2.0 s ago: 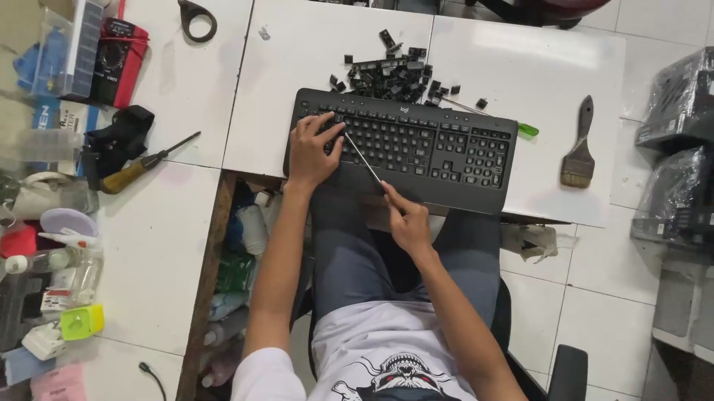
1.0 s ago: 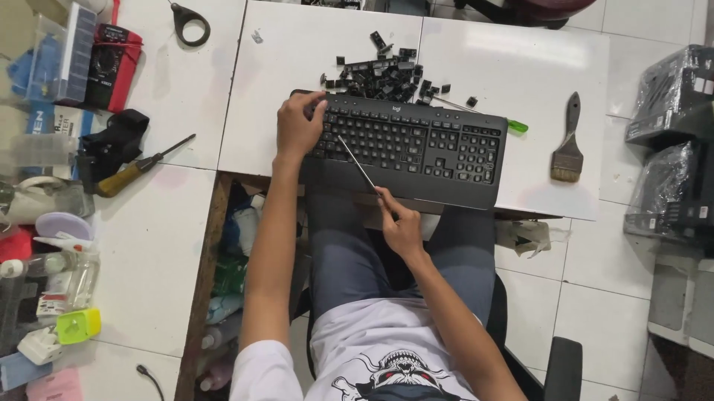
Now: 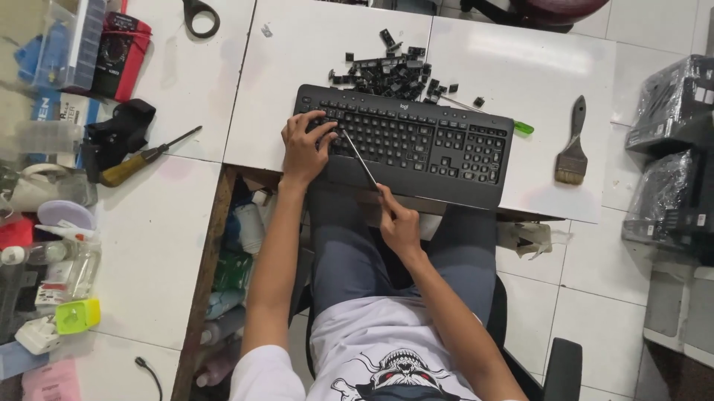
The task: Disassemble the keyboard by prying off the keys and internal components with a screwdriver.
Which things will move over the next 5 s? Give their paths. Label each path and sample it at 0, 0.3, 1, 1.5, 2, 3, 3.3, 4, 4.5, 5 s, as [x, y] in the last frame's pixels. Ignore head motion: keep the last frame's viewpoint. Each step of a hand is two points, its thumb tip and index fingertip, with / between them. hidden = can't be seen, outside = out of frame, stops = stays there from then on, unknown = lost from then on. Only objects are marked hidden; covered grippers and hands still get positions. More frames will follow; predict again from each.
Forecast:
long metal screwdriver: [371, 177] [386, 181] [376, 186] [381, 187] [375, 188] [373, 184] [375, 184] [377, 189] [368, 189] [368, 186]
left hand: [336, 132]/[336, 125] [359, 102]/[360, 97] [336, 152]/[342, 138] [344, 126]/[345, 115] [332, 109]/[334, 98] [335, 149]/[340, 137] [337, 138]/[339, 129] [352, 91]/[346, 75] [320, 154]/[325, 142] [320, 155]/[325, 143]
right hand: [384, 203]/[379, 184] [397, 205]/[392, 188] [394, 211]/[385, 191] [392, 212]/[390, 195] [388, 211]/[385, 194] [389, 207]/[380, 189] [386, 206]/[383, 190] [386, 209]/[384, 194] [382, 209]/[377, 195] [387, 206]/[376, 188]

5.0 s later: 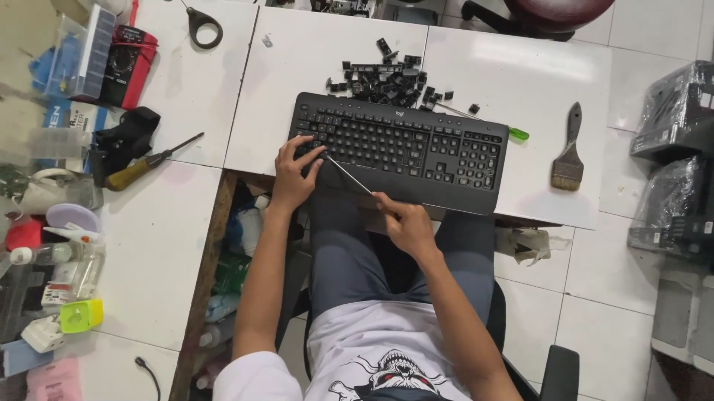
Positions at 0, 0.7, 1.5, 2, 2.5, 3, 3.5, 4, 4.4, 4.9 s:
long metal screwdriver: [367, 189] [381, 193] [365, 190] [363, 183] [373, 190] [368, 198] [362, 190] [357, 189] [356, 182] [353, 191]
left hand: [321, 160]/[326, 147] [356, 120]/[352, 108] [316, 160]/[318, 143] [322, 160]/[320, 144] [327, 140]/[328, 137] [356, 87]/[351, 87] [317, 159]/[310, 144] [314, 155]/[305, 144] [313, 156]/[307, 147] [313, 160]/[314, 148]

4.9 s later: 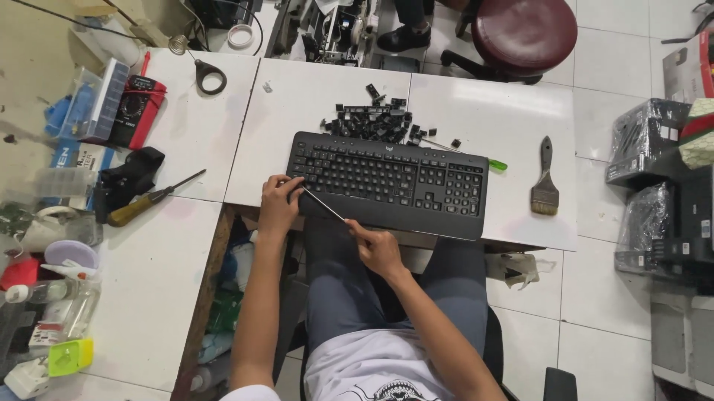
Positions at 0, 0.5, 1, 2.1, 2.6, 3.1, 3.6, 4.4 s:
long metal screwdriver: [340, 217] [357, 220] [369, 220] [364, 210] [359, 211] [361, 214] stops
wide black keycap: hidden [310, 177] [346, 135] hidden hidden hidden hidden hidden
left hand: [302, 190]/[303, 178] [315, 180]/[313, 171] [355, 133]/[353, 126] [322, 179]/[325, 162] [289, 192]/[292, 171] [319, 185]/[324, 175] stops
right hand: [358, 235]/[348, 218] [371, 240]/[365, 224] [381, 239]/[376, 223] [377, 232]/[371, 217] [375, 230]/[367, 215] [377, 234]/[369, 219] [381, 236]/[368, 218] [384, 234]/[370, 218]

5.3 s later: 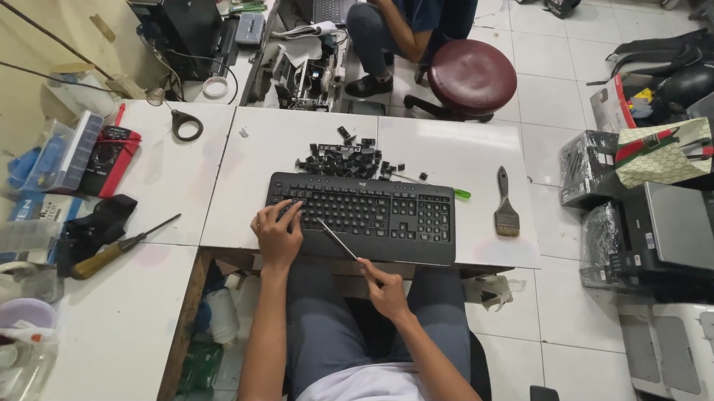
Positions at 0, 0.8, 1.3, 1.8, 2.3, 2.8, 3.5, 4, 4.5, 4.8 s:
long metal screwdriver: [353, 254] [344, 248] [325, 250] [330, 255] [352, 258] [328, 245] [325, 254] [326, 256] [354, 252] [354, 253]
wide black keycap: hidden hidden hidden [286, 220] [330, 178] hidden hidden hidden hidden hidden
left hand: [299, 213]/[301, 204] [278, 215]/[277, 201] [283, 225]/[281, 210] [283, 224]/[286, 211] [336, 179]/[330, 164] [281, 219]/[281, 205] [293, 220]/[299, 208] [290, 221]/[300, 209] [307, 201]/[312, 195] [326, 178]/[326, 167]
right hand: [365, 275]/[359, 258] [360, 268]/[352, 254] [344, 266]/[333, 251] [346, 274]/[338, 257] [365, 279]/[360, 262] [346, 265]/[337, 248] [343, 279]/[331, 256] [342, 283]/[329, 258] [367, 275]/[362, 256] [365, 275]/[360, 256]

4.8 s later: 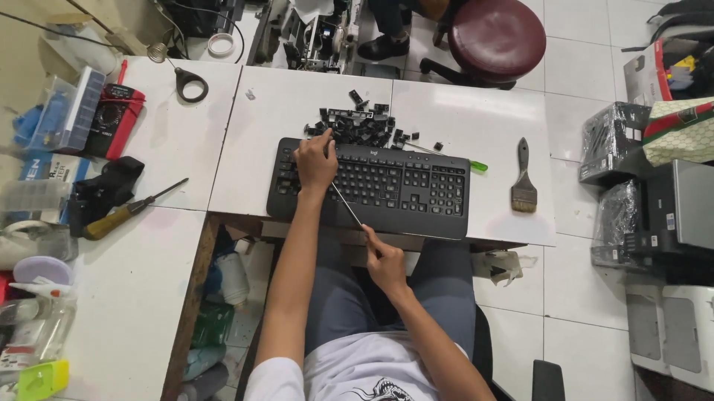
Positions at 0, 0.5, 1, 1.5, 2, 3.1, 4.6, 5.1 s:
long metal screwdriver: [359, 222] [342, 214] [337, 216] [335, 219] [332, 220] [338, 212] [327, 215] [330, 214]
left hand: [332, 142]/[333, 131] [288, 189]/[289, 175] [292, 188]/[295, 173] [295, 184]/[299, 176] [292, 181]/[297, 177] [284, 178]/[283, 164] [289, 180]/[296, 172] [282, 180]/[297, 173]
right hand: [370, 244]/[365, 224] [361, 235]/[350, 217] [355, 236]/[343, 218] [353, 241]/[342, 221] [350, 242]/[339, 222] [350, 231]/[344, 218] [344, 237]/[332, 217] [339, 228]/[334, 213]

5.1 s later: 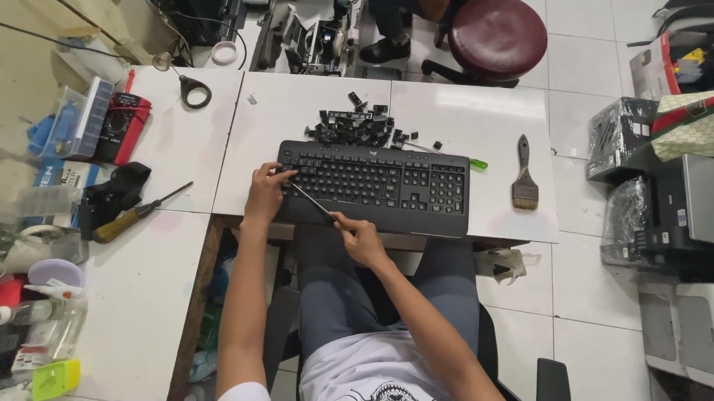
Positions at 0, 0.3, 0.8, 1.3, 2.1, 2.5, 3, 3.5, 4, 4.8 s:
long metal screwdriver: [328, 213] [321, 213] [318, 217] [318, 215] [332, 218] [349, 218] [361, 219] [352, 211] [345, 216] [340, 207]
left hand: [282, 181]/[296, 174] [277, 183]/[296, 174] [277, 181]/[297, 172] [278, 182]/[296, 172] [290, 178]/[301, 170] [331, 146]/[335, 138] [318, 147]/[323, 136] [310, 180]/[313, 166] [312, 182]/[325, 170] [301, 166]/[311, 151]
right hand: [337, 226]/[332, 211] [337, 235]/[326, 215] [335, 244]/[322, 219] [335, 246]/[322, 217] [348, 245]/[337, 219] [362, 241]/[355, 222] [371, 241]/[367, 224] [367, 237]/[357, 215] [360, 244]/[349, 218] [359, 234]/[345, 209]

